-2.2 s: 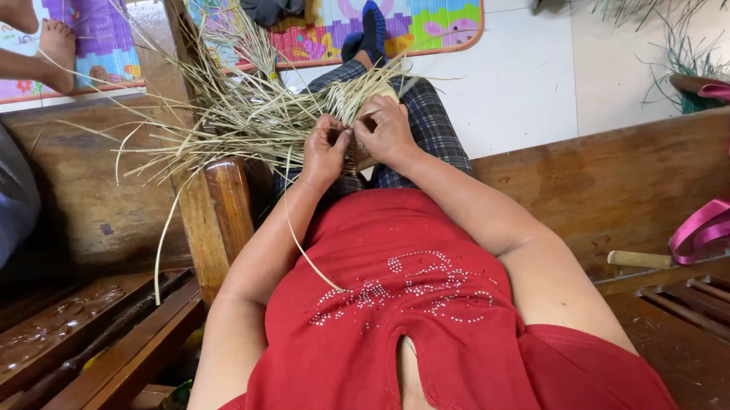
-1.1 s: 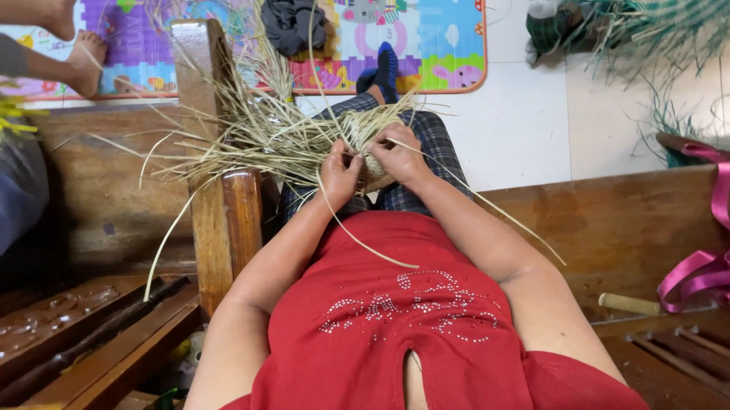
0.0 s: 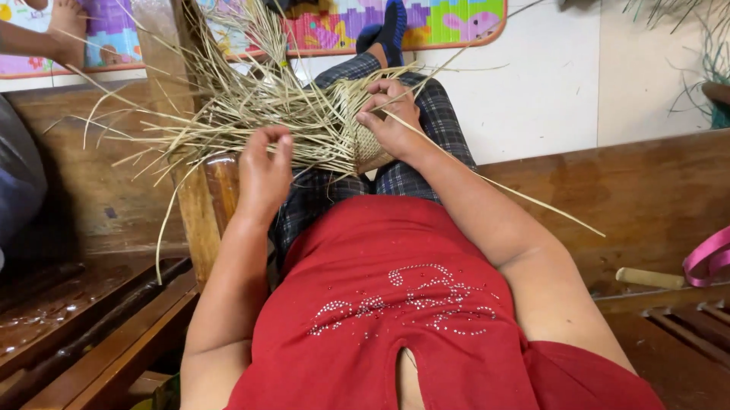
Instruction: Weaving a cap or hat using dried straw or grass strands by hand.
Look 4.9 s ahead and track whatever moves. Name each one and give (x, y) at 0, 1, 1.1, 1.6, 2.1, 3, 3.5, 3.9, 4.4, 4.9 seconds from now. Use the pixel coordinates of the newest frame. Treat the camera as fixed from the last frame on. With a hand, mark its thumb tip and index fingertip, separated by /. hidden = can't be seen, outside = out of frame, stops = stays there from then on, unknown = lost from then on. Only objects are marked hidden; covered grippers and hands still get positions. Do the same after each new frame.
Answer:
left hand: (285, 141)/(287, 134) (352, 120)/(341, 120) (353, 120)/(341, 119) (351, 118)/(341, 119) (342, 111)/(339, 114) (348, 114)/(340, 110) (352, 112)/(347, 105) (350, 116)/(349, 114) (346, 116)/(345, 115) (354, 118)/(349, 115)
right hand: (357, 117)/(363, 115) (358, 144)/(364, 117) (356, 141)/(362, 115) (357, 130)/(362, 116) (359, 122)/(364, 113) (355, 121)/(357, 116) (354, 120)/(354, 118) (355, 119)/(357, 116) (360, 111)/(365, 110) (360, 109)/(362, 105)

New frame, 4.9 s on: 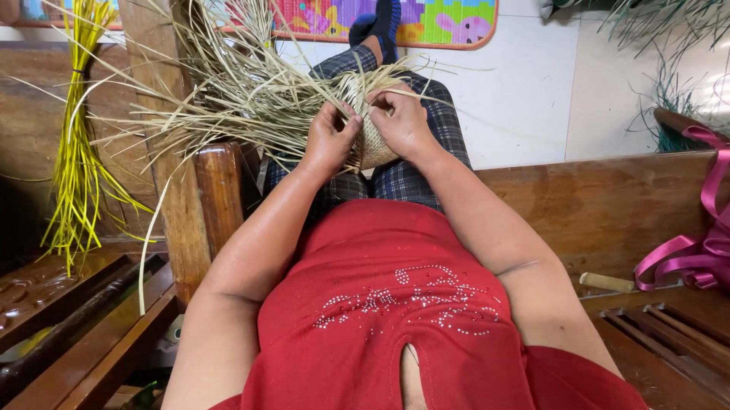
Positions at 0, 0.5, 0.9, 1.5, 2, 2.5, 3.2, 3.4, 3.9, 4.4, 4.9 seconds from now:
right hand: (367, 109)/(369, 105) (363, 106)/(367, 108) (377, 104)/(379, 104) (370, 119)/(373, 116) (392, 129)/(383, 124) (371, 121)/(368, 117) (384, 122)/(395, 121) (369, 119)/(375, 115) (357, 89)/(363, 93) (348, 101)/(349, 95) (417, 111)/(416, 107)

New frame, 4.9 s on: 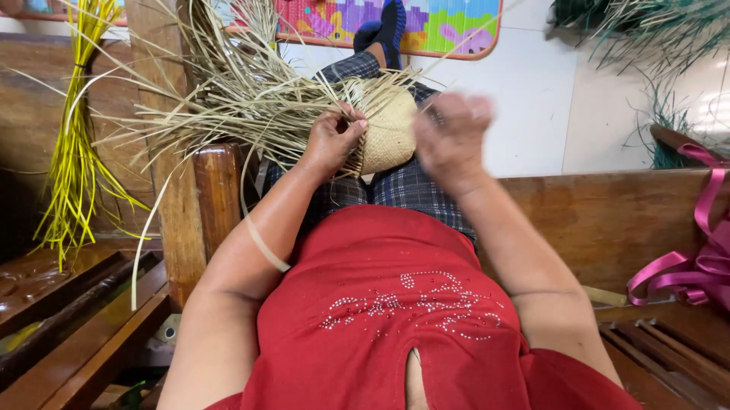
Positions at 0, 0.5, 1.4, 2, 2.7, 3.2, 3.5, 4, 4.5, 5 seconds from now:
left hand: (365, 123)/(356, 116) (363, 120)/(353, 112) (362, 119)/(354, 108) (360, 118)/(353, 109) (358, 118)/(352, 113) (355, 112)/(353, 114) stops
right hand: (420, 120)/(419, 116) (367, 114)/(374, 115) (371, 112)/(372, 109) (369, 106)/(367, 92) (380, 92)/(370, 92) (384, 100)/(381, 95) (427, 66)/(418, 73) (374, 122)/(369, 105) (364, 99)/(364, 101) (405, 109)/(392, 109)

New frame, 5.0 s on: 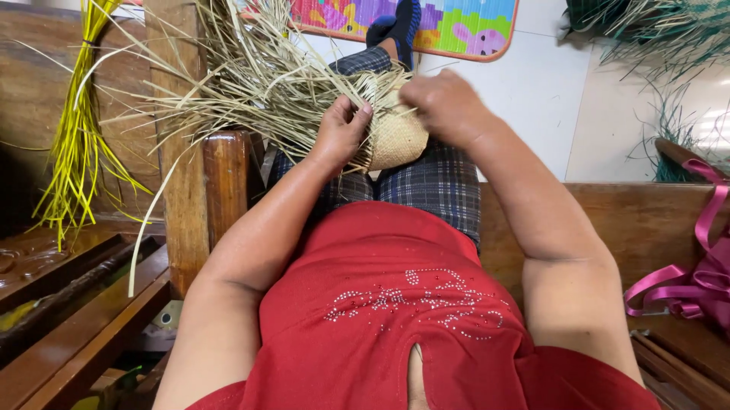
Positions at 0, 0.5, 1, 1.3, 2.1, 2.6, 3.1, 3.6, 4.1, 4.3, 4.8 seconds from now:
left hand: (369, 105)/(366, 113) (372, 108)/(370, 107) (370, 107)/(365, 112) (371, 108)/(367, 108) (166, 77)/(129, 61) (381, 126)/(376, 87) (368, 130)/(371, 111) (373, 126)/(371, 108) (369, 121)/(366, 111) (373, 120)/(373, 113) (376, 119)/(375, 117)
right hand: (420, 108)/(407, 107) (563, 78)/(557, 88) (387, 110)/(380, 103) (381, 113)/(378, 107) (390, 109)/(382, 105) (381, 111)/(386, 106) (417, 87)/(415, 87) (380, 109)/(388, 114) (384, 100)/(382, 109) (397, 97)/(401, 107) (502, 90)/(497, 102)

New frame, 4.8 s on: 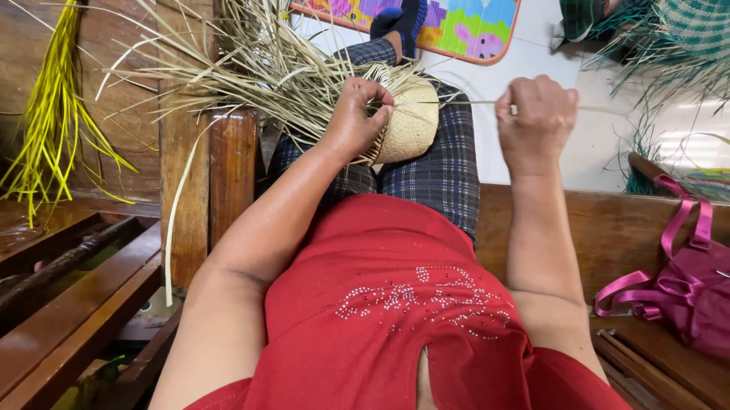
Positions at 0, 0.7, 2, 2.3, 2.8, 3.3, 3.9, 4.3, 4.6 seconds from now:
left hand: (390, 108)/(390, 106) (387, 107)/(387, 106) (389, 102)/(382, 99) (389, 103)/(383, 101) (388, 102)/(381, 101) (385, 100)/(376, 100) stops
right hand: (519, 90)/(514, 102) (405, 108)/(403, 94) (389, 74)/(392, 80) (390, 79)/(383, 71) (393, 103)/(397, 105) (467, 72)/(465, 76) (598, 124)/(597, 123) (411, 96)/(403, 91) (400, 88)/(395, 91)

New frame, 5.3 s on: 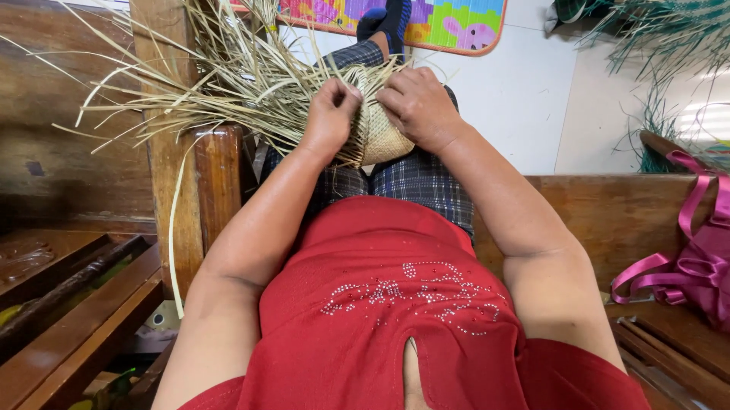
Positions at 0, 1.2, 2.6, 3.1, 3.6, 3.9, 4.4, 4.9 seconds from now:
left hand: (360, 91)/(356, 99) (368, 109)/(367, 106) (368, 104)/(360, 100) (369, 103)/(362, 101) (366, 102)/(360, 100) (366, 102)/(360, 102) (366, 101)/(360, 102) (351, 93)/(349, 92)
right hand: (381, 103)/(382, 98) (393, 104)/(398, 106) (371, 63)/(367, 67) (377, 93)/(372, 88) (394, 83)/(395, 96) (486, 39)/(481, 47) (569, 24)/outside (369, 131)/(368, 102)

